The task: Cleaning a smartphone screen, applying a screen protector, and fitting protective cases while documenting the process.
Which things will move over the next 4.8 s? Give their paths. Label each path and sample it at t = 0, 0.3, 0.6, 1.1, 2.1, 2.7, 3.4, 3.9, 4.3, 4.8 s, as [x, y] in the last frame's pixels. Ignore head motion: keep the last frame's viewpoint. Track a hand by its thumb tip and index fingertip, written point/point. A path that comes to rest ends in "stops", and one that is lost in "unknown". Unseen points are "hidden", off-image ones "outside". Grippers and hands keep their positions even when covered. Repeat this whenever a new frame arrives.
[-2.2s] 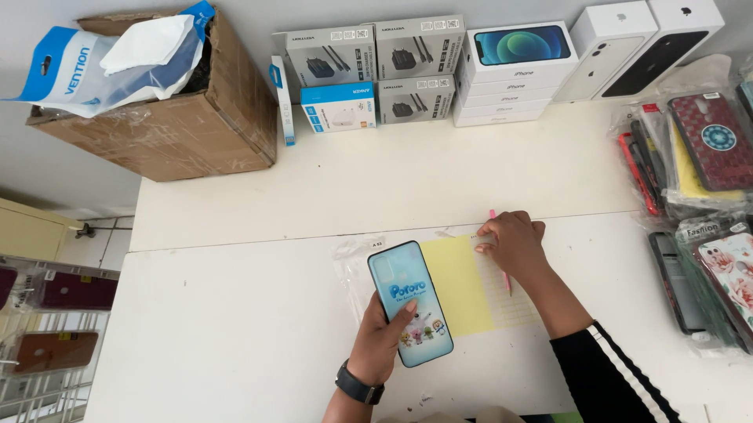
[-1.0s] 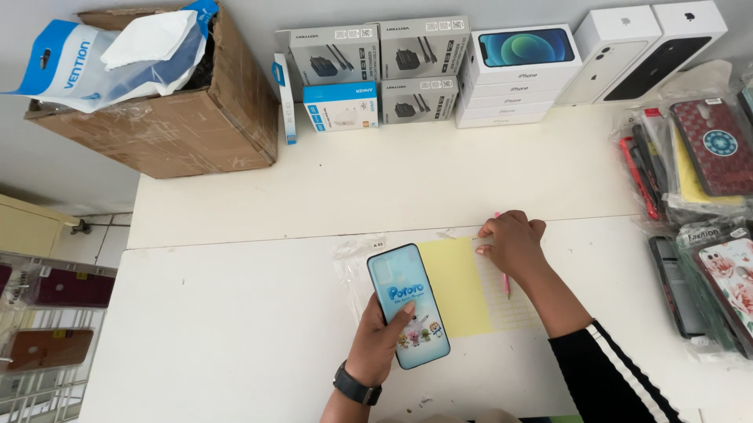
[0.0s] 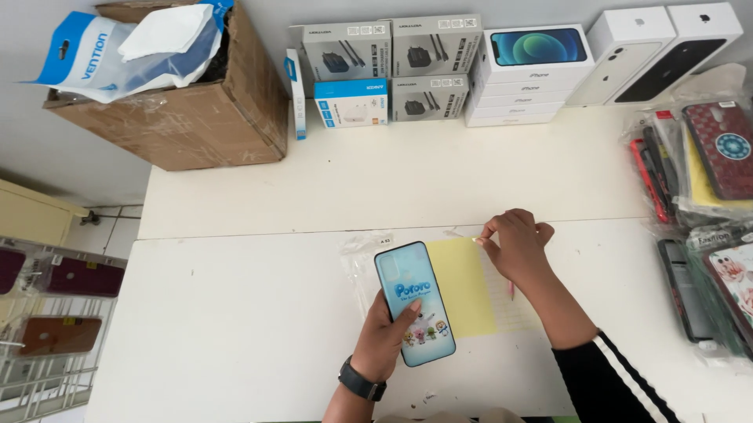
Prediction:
light blue Pororo phone case: [414, 303] [422, 306] [424, 307] [420, 302] [420, 302] [421, 302] [434, 282] [435, 296] [456, 279] [443, 273]
clear plastic sleeve with small white label: [364, 274] [364, 274] [364, 274] [364, 274] [364, 274] [364, 274] [364, 274] [364, 274] [377, 301] [385, 274]
small white label sticker: [478, 240] [427, 264] [409, 268] [404, 290] [404, 287] [405, 284] hidden hidden hidden hidden
left hand: [417, 302]/[417, 281] [427, 305]/[422, 287] [429, 305]/[424, 290] [422, 302]/[419, 283] [423, 301]/[420, 284] [425, 302]/[420, 283] [455, 323]/[409, 263] [409, 301]/[394, 274] [372, 317]/[366, 288] [416, 306]/[386, 266]
right hand: [485, 242]/[487, 244] [433, 263]/[440, 263] [412, 269]/[421, 268] [408, 291]/[419, 291] [405, 289]/[414, 287] [405, 278]/[429, 260] [458, 309]/[453, 293] [462, 317]/[467, 290] [474, 302]/[478, 283] [448, 312]/[460, 287]

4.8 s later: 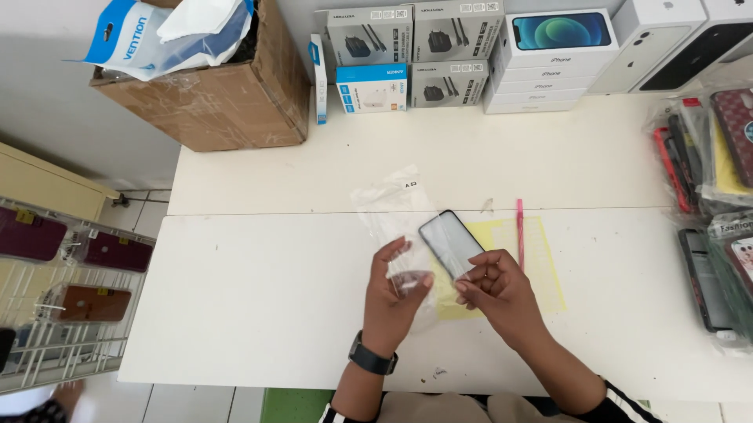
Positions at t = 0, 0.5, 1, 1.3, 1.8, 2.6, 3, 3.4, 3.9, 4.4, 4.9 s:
light blue Pororo phone case: [456, 250] [459, 255] [472, 247] [458, 315] [458, 311] [439, 277] [443, 252] [437, 255] [421, 240] [433, 243] [418, 239]
clear plastic sleeve with small white label: [400, 241] [376, 239] [376, 236] [360, 228] [367, 220] [408, 227] [444, 246] [439, 253] [421, 239] [434, 245] [418, 244]
small white label sticker: hidden hidden hidden [433, 317] [430, 311] [414, 264] [420, 233] [415, 237] [396, 224] [408, 228] [394, 223]
small scrap of label paper: [486, 206] [486, 206] [486, 206] [486, 206] [486, 206] [486, 206] [486, 206] [486, 206] [486, 206] [475, 188] hidden
left hand: [429, 279]/[401, 241] [399, 270]/[383, 249] [401, 264]/[385, 242] [398, 254]/[380, 233] [412, 261]/[388, 232] [442, 288]/[421, 243] [465, 308]/[450, 261] [458, 308]/[445, 263] [446, 291]/[428, 245] [455, 298]/[440, 252] [445, 290]/[428, 245]
right hand: [460, 287]/[473, 264] [457, 299]/[466, 270] [490, 276]/[491, 253] [486, 331]/[480, 311] [485, 325]/[477, 304] [470, 338]/[486, 261] [461, 316]/[488, 262] [482, 244]/[488, 221] [471, 278]/[466, 269] [472, 211]/[467, 196] [496, 348]/[481, 347]

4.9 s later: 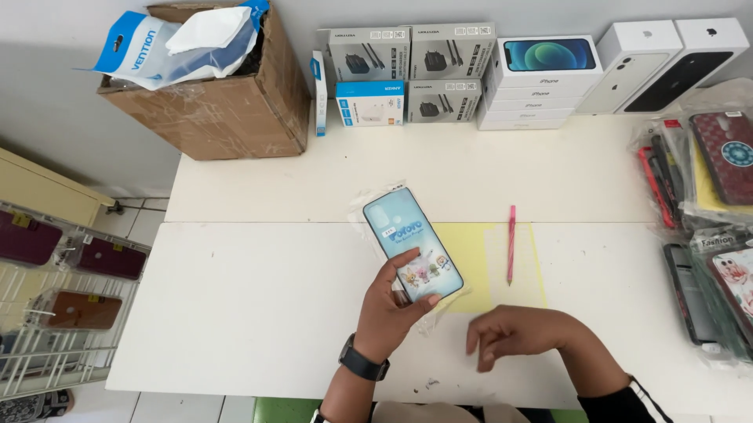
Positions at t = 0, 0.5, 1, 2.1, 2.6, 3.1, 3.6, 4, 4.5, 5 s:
light blue Pororo phone case: [412, 247] [420, 259] [432, 260] [410, 258] [409, 273] [403, 273] [401, 271] [407, 268] [407, 273] [355, 294]
clear plastic sleeve with small white label: [411, 247] [419, 259] [431, 258] [407, 257] [408, 269] [401, 270] [400, 268] [406, 265] [407, 269] [355, 290]
small white label sticker: [388, 231] [400, 239] [411, 243] hidden hidden hidden hidden hidden hidden hidden
left hand: [437, 297]/[421, 253] [443, 316]/[421, 255] [449, 316]/[419, 253] [427, 289]/[386, 238] [409, 300]/[374, 268] [422, 334]/[400, 307] [402, 312]/[393, 319] [393, 306]/[375, 287] [395, 309]/[379, 286] [338, 327]/[334, 315]
right hand: [488, 357]/[473, 356] [459, 296]/[452, 259] [462, 286]/[458, 257] [453, 303]/[457, 292] [429, 316]/[422, 301] [431, 324]/[427, 315] [424, 306]/[434, 306] [427, 306]/[413, 306] [445, 310]/[431, 307] [381, 251]/[386, 242]

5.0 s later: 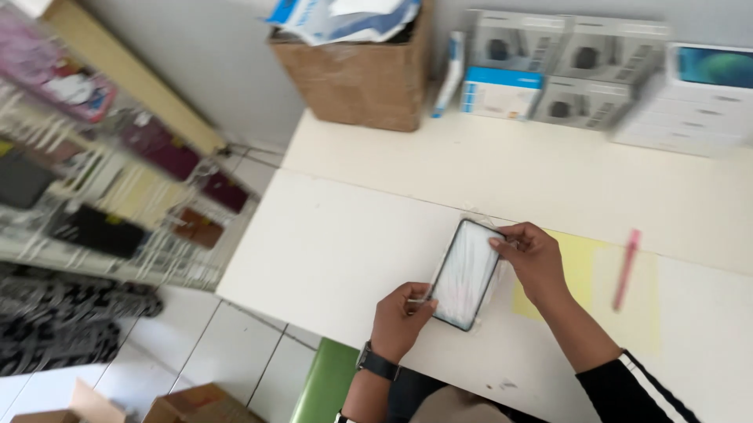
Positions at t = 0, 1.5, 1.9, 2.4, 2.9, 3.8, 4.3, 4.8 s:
light blue Pororo phone case: [466, 274] [292, 212] stops
clear plastic sleeve with small white label: [467, 270] [293, 210] stops
floral phone case with maroon interior: outside outside outside outside outside [634, 251] [544, 235] [490, 225]
clear Fashion case bag: outside outside outside outside outside [634, 242] [543, 227] [488, 223]
translucent white foam insert: hidden hidden hidden hidden hidden [577, 268] [518, 254] [480, 242]
left hand: [434, 302]/[431, 290] [425, 273]/[425, 250] [569, 331]/[585, 297] [612, 330]/[630, 298] outside [556, 242]/[607, 262] [508, 227]/[554, 227] [466, 209]/[512, 215]
right hand: [492, 241]/[498, 233] [485, 276]/[491, 258] [581, 335]/[594, 311] [688, 334]/[721, 315] outside [561, 345]/[556, 321] [522, 319]/[522, 301] [508, 346]/[497, 348]

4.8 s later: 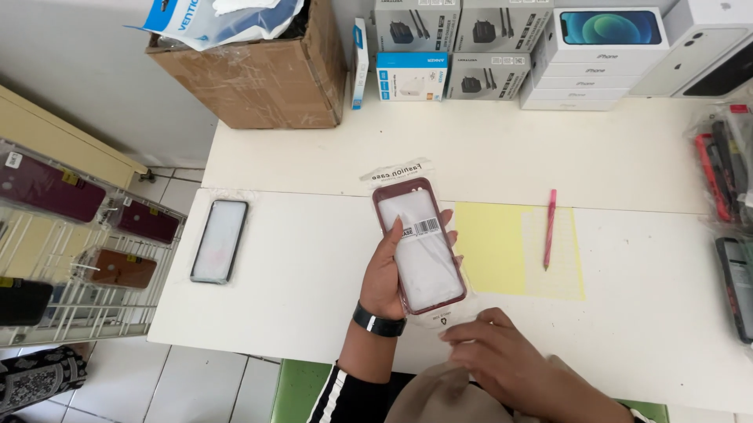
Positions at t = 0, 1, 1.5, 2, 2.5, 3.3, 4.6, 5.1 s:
floral phone case with maroon interior: [419, 246] [434, 241] [456, 256] [477, 245] [488, 240] [533, 260] [434, 225] [418, 223]
clear Fashion case bag: [418, 243] [427, 233] [447, 248] [467, 239] [474, 228] [400, 238] [390, 214] [390, 214]
translucent white foam insert: [420, 249] [437, 243] [456, 259] [474, 249] [483, 243] [525, 258] [431, 221] [415, 211]
left hand: [399, 218]/[448, 214] [417, 226]/[427, 213] [409, 213]/[419, 208] [429, 197]/[440, 195] [443, 194]/[461, 188] [378, 185]/[361, 180] [388, 216]/[460, 201] [383, 211]/[437, 201]
right hand: [464, 353]/[454, 358] [480, 281]/[482, 273] [497, 294]/[501, 290] [516, 290]/[519, 284] [530, 266]/[530, 271] [583, 288]/[583, 293] [465, 254]/[447, 242] [422, 230]/[420, 232]

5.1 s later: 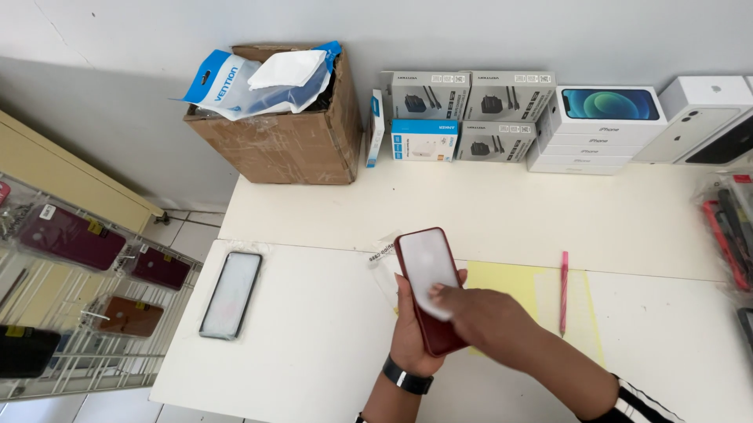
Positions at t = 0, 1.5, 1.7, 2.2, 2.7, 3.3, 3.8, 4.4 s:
floral phone case with maroon interior: [433, 291] [456, 236] [453, 226] [450, 222] [434, 232] stops
translucent white foam insert: [428, 274] [477, 215] stops
left hand: [398, 277]/[450, 267] [425, 320]/[439, 299] [432, 326]/[440, 309] [420, 311]/[429, 296] [422, 309]/[433, 294] [466, 346]/[473, 323] [479, 364]/[480, 332] [446, 335]/[442, 305]
right hand: [435, 294]/[433, 294] [487, 258]/[482, 247] [481, 246]/[477, 236] [476, 241]/[474, 231] [436, 272]/[437, 256] [535, 339]/[548, 311] [533, 336]/[543, 309] [535, 334]/[534, 316]

